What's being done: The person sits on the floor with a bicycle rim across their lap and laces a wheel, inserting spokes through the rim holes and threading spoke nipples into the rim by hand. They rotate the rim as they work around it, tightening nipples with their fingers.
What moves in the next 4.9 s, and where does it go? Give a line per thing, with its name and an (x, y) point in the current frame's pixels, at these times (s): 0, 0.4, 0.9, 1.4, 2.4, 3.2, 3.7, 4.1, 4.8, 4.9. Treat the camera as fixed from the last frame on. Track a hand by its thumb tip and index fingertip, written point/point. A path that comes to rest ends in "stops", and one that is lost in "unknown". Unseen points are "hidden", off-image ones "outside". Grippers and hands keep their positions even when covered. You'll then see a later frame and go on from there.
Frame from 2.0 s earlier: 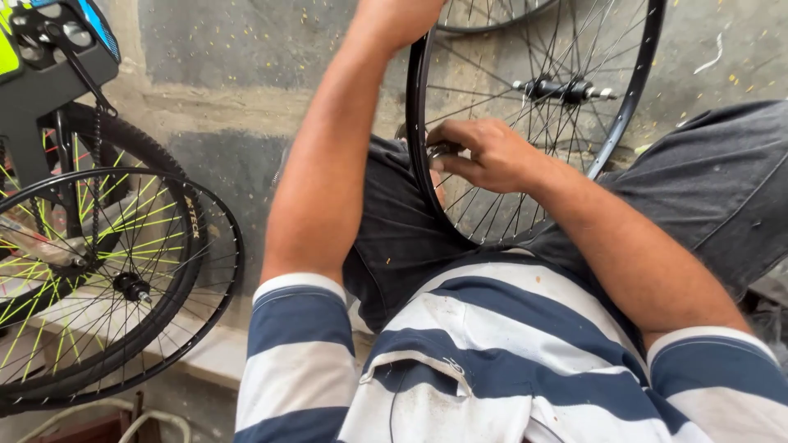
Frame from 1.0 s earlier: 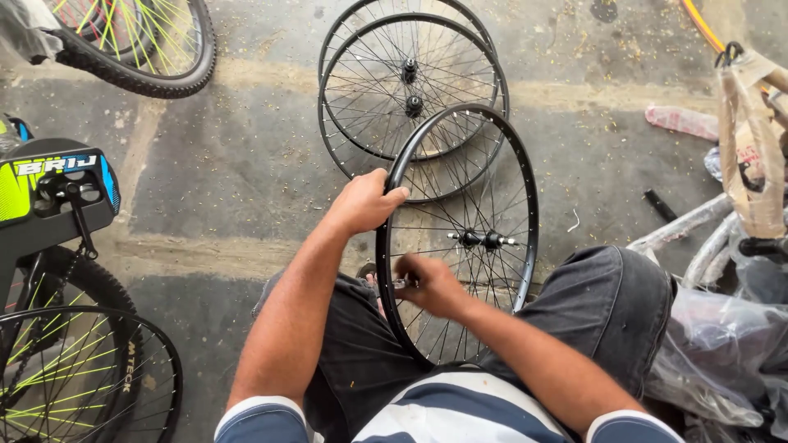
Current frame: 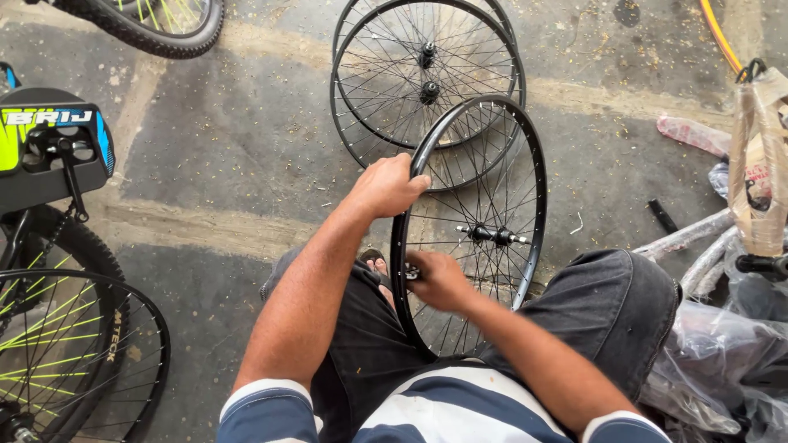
black spoked bicycle wheel: (485, 233) (510, 288) (509, 259) (501, 219) (499, 201) (484, 180) (483, 177) (477, 160) (465, 125) (465, 123)
small round metal spoke wrench: (412, 272) (455, 324) (453, 294) (424, 258) (419, 242) (396, 231) (394, 214) (382, 198) (384, 169) (389, 174)
left hand: (428, 180)/(407, 179) (467, 231)/(448, 230) (467, 207)/(448, 205) (439, 165)/(417, 164) (438, 143)/(421, 138) (408, 121)/(400, 130) (400, 117)/(387, 137) unknown
right hand: (408, 281)/(407, 261) (456, 340)/(454, 314) (449, 303)/(437, 292) (426, 266)/(426, 260) (427, 249)/(418, 231) (394, 230)/(388, 212) (390, 229)/(394, 207) (387, 200)/(389, 197) (384, 174)/(382, 167) (386, 190)/(387, 170)

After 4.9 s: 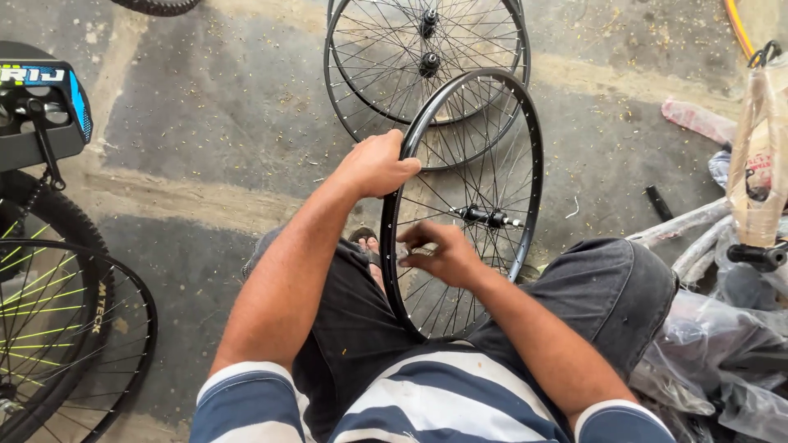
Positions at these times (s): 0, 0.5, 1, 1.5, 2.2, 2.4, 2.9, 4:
black spoked bicycle wheel: (479, 214) (472, 200) (476, 198) (469, 211) (468, 218) (465, 224) (469, 240) (472, 224)
small round metal spoke wrench: (405, 252) (395, 240) (395, 235) (388, 247) (384, 257) (384, 264) (386, 278) (388, 256)
left hand: (414, 163)/(396, 157) (406, 148)/(386, 144) (407, 142)/(386, 138) (401, 162)/(380, 150) (400, 159)/(376, 150) (397, 166)/(382, 152) (401, 180)/(386, 183) (402, 166)/(381, 163)
right hand: (402, 268)/(403, 247) (396, 249)/(401, 227) (392, 253)/(391, 230) (379, 266)/(387, 249) (374, 275)/(378, 255) (382, 276)/(382, 252) (382, 295)/(386, 277) (382, 263)/(385, 247)

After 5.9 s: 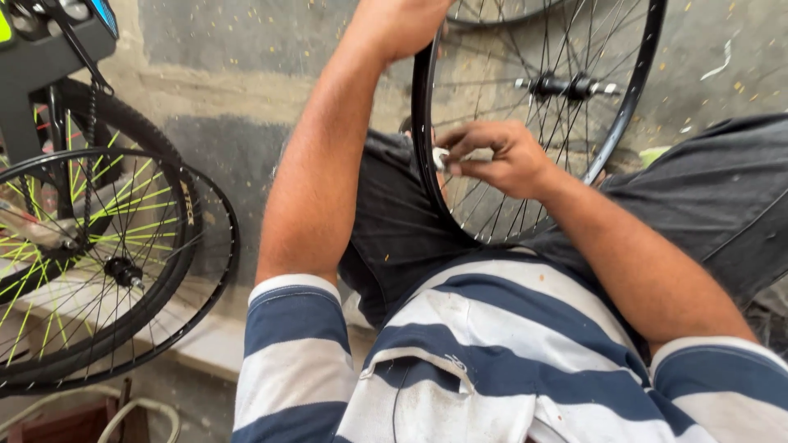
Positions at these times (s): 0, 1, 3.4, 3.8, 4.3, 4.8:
black spoked bicycle wheel: (557, 86) (557, 67) hidden (552, 47) (582, 36) (670, 40)
small round metal spoke wrench: (441, 159) (446, 145) (436, 94) (440, 99) (449, 92) (638, 48)
right hand: (441, 168)/(446, 160) (443, 165)/(440, 135) (445, 109)/(446, 90) (440, 121)/(436, 87) (446, 102)/(459, 74) (625, 55)/(640, 19)

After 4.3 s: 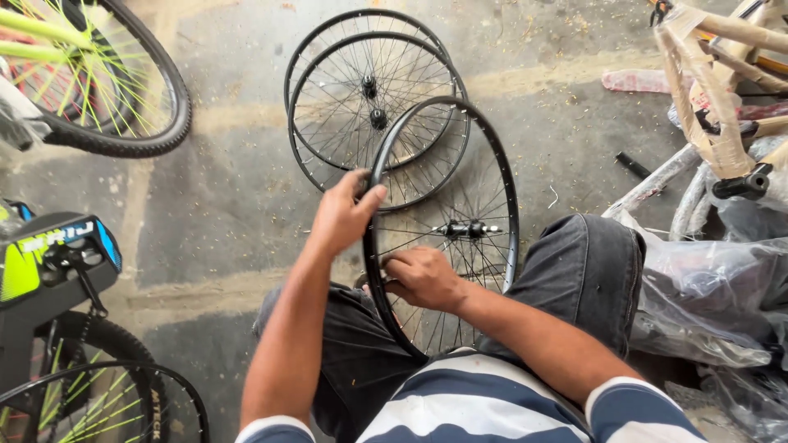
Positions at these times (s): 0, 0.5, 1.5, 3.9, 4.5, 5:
black spoked bicycle wheel: (457, 229) (494, 227) (485, 186) (495, 192) (516, 200) (511, 218)
small round metal spoke wrench: (387, 278) (482, 233) (570, 112) (479, 83) (515, 83) (499, 109)
left hand: (383, 192)/(368, 174) (479, 291)/(460, 219) (491, 203)/(481, 187) (595, 439)/outside (453, 284)/(424, 256) (450, 297)/(436, 275)
right hand: (386, 285)/(389, 266) (477, 237)/(475, 220) (557, 128)/(572, 116) (469, 94)/(488, 88) (504, 96)/(522, 89) (492, 128)/(503, 112)

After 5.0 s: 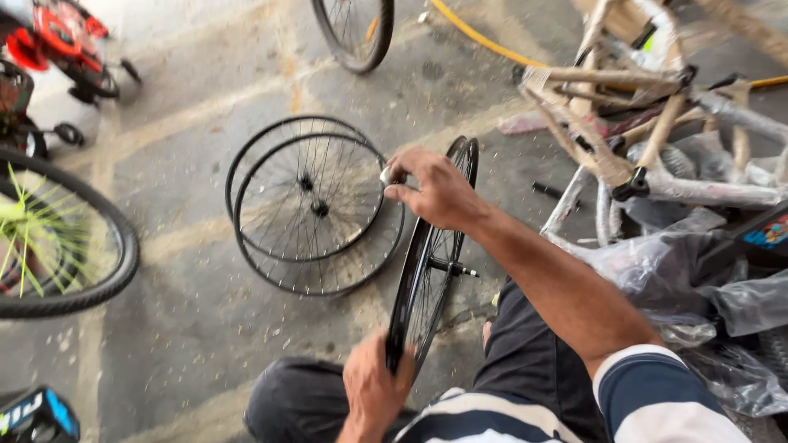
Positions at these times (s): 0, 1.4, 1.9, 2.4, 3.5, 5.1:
black spoked bicycle wheel: (435, 262) (449, 264) (448, 251) (435, 256) hidden hidden
small round metal spoke wrench: (389, 176) hidden hidden (485, 124) (596, 155) hidden
left hand: (408, 351)/(390, 334) (435, 377)/(418, 353) (434, 372)/(416, 350) (443, 313)/(425, 280) unknown

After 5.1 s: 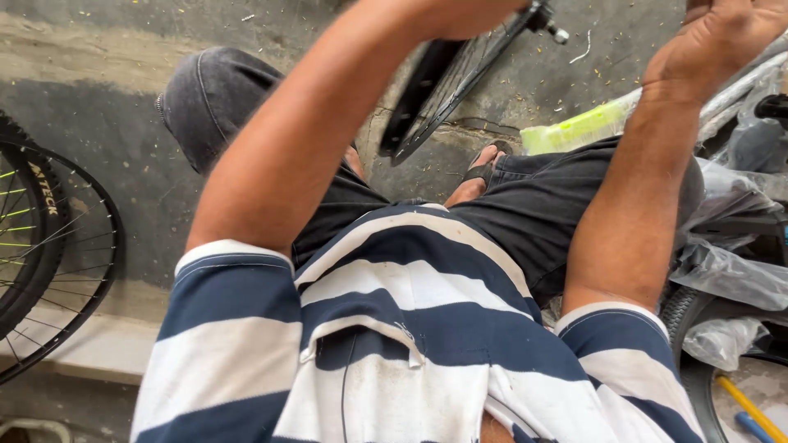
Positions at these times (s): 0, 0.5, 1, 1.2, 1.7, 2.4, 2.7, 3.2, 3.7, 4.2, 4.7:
black spoked bicycle wheel: hidden (589, 6) outside outside outside outside (492, 25) (474, 8) outside outside outside
small round metal spoke wrench: hidden hidden hidden outside outside outside (510, 10) hidden hidden hidden hidden

